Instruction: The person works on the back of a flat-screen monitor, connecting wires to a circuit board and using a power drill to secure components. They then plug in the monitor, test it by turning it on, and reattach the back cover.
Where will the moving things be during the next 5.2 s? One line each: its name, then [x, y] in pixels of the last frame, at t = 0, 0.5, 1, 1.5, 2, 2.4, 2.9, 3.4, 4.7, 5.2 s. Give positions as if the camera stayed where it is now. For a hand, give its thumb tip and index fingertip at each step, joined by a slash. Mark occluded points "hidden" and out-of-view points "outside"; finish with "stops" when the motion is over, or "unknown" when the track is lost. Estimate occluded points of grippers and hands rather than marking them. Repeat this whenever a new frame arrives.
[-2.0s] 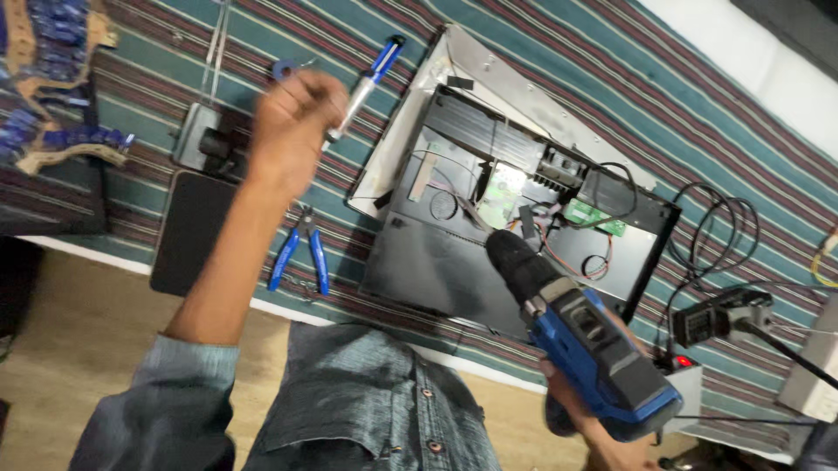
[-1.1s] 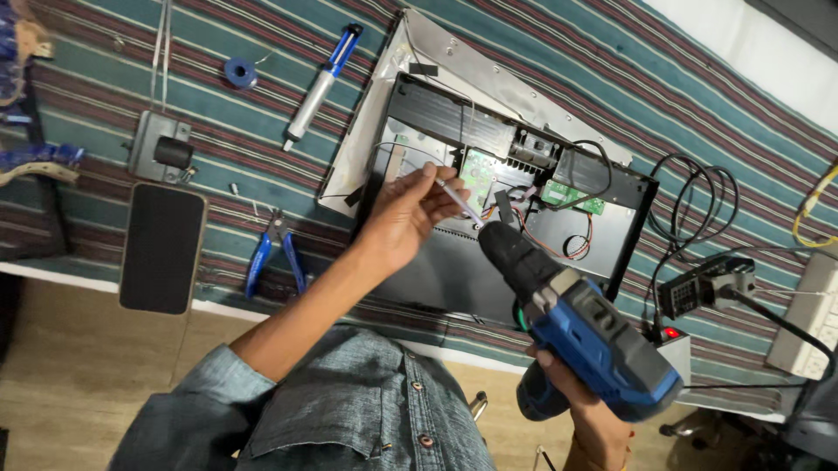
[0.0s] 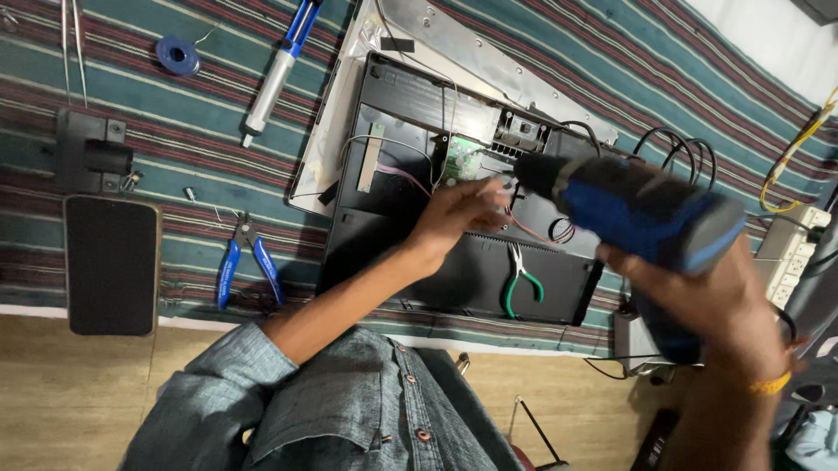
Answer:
blue and black cordless drill: [635, 216] [642, 177] [637, 286] [326, 135] outside outside stops
green-handled pliers: [521, 279] [521, 279] [521, 279] [521, 279] [491, 293] [597, 340] [575, 345] stops
black monitor back cover: [465, 203] [465, 203] [465, 203] [465, 203] [465, 203] [465, 203] [437, 242] [479, 296] [512, 282] [553, 198]
left hand: [487, 195]/[501, 189] [460, 230]/[471, 230] [488, 334]/[495, 287] [345, 233]/[319, 189] outside [222, 188]/[237, 148] [271, 284]/[317, 270] [290, 292]/[308, 279] [304, 320]/[293, 267] [324, 240]/[313, 195]
right hand: [612, 259]/[617, 210] [616, 235]/[620, 181] [586, 334]/[656, 255] [496, 288]/[514, 248] [479, 321]/[517, 293] [583, 336]/[600, 339] [552, 347]/[566, 323] [667, 427]/[678, 401] [739, 392]/[743, 349] outside

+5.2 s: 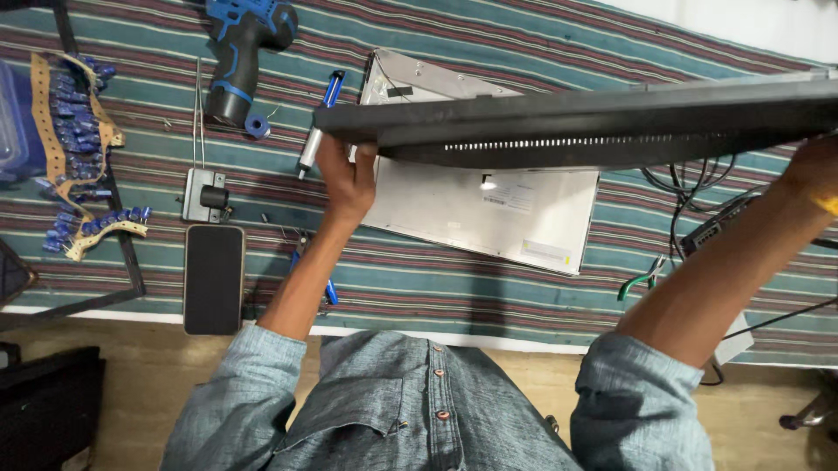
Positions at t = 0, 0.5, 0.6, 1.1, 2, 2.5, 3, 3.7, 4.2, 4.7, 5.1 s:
black monitor back cover: [563, 128] [566, 117] [538, 132] [479, 175] [464, 188] [466, 174] [466, 161] [488, 130] [465, 169] stops
black smartphone in beige case: [212, 279] [212, 279] [212, 279] [212, 279] [212, 279] [212, 279] [212, 279] [212, 279] [212, 279] [212, 265] [292, 283]
left hand: [369, 139]/[361, 118] [375, 74]/[372, 85] [370, 68]/[358, 90] [351, 86]/[344, 109] [373, 104]/[355, 97] [377, 93]/[356, 98] [389, 74]/[366, 92] [380, 52]/[363, 66] [268, 217]/[243, 215] [251, 279]/[184, 264] [324, 311]/[270, 268]
right hand: outside outside outside [707, 141]/[657, 138] [598, 177]/[611, 164] [600, 176]/[610, 173] [604, 156]/[607, 156] [588, 137]/[598, 137] [470, 184]/[484, 156] [335, 97]/[356, 67] [415, 347]/[412, 295]

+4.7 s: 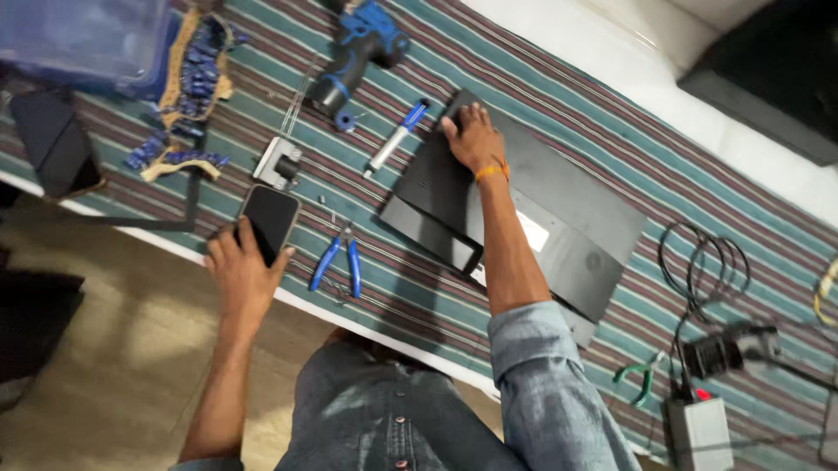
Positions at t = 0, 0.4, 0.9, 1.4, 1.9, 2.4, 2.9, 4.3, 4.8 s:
black monitor back cover: [517, 216] [517, 216] [517, 216] [517, 216] [517, 216] [517, 216] [517, 216] [517, 216] outside
black smartphone in beige case: [266, 225] [344, 260] outside outside outside hidden hidden hidden hidden
left hand: [294, 251]/[241, 215] [367, 301]/[331, 242] outside outside outside outside outside outside outside
right hand: [435, 113]/[459, 96] [445, 365]/[456, 313] outside outside outside outside outside outside outside

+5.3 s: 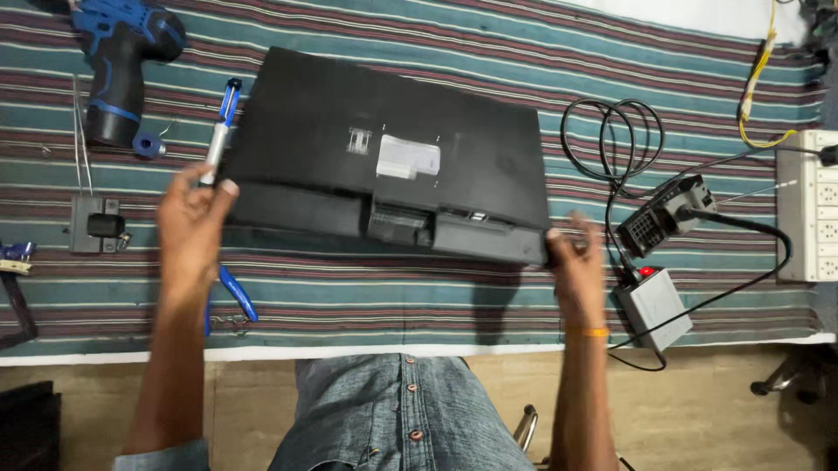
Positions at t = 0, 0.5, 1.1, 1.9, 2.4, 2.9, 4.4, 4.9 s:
black monitor back cover: [390, 154] outside outside [486, 70] [591, 107] hidden [526, 148] [555, 221]
silver-framed LCD panel: hidden outside [397, 20] [472, 104] [601, 137] hidden [529, 181] [559, 268]
black power cord: [611, 141] [611, 141] [611, 141] [611, 141] [611, 141] [611, 141] [611, 141] [688, 126]
left hand: [234, 175]/[215, 155] outside outside [200, 51]/[160, 15] [541, 136]/[468, 73] unknown
right hand: [558, 227]/[566, 214] outside [611, 18]/[586, 48] [722, 142]/[773, 141] [752, 169]/[702, 162] [829, 293]/[825, 291] [680, 248]/[694, 245] outside

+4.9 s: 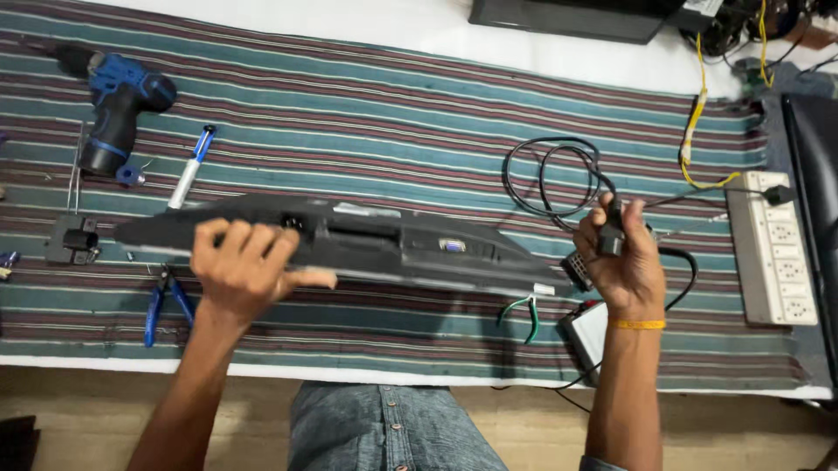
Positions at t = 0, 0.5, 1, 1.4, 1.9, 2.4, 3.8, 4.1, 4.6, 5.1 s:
black monitor back cover: [354, 239] [337, 207] [283, 196] [279, 195] [273, 182] [235, 191] [284, 105] [310, 94] [316, 87] [306, 79]
silver-framed LCD panel: [360, 275] [343, 246] [283, 223] [278, 213] [268, 204] [232, 214] [285, 167] [295, 161] [307, 159] [295, 155]
black power cord: [560, 181] [547, 133] [367, 106] [377, 114] [383, 116] [405, 135] [293, 71] stops
left hand: [335, 276]/[283, 236] [336, 254]/[286, 215] [305, 237]/[229, 194] [298, 229]/[230, 187] [257, 211]/[220, 173] [225, 220]/[190, 182] [254, 119]/[223, 83] [265, 110]/[232, 74] [255, 106]/[225, 73] [222, 110]/[199, 80]
right hand: [634, 206]/[604, 204] [469, 188]/[492, 167] [246, 142]/[249, 119] [248, 114]/[272, 76] [266, 106]/[264, 74] [223, 174]/[239, 159] [311, 98]/[305, 92] [435, 280]/[439, 280] [418, 328]/[423, 321] [403, 323]/[408, 317]

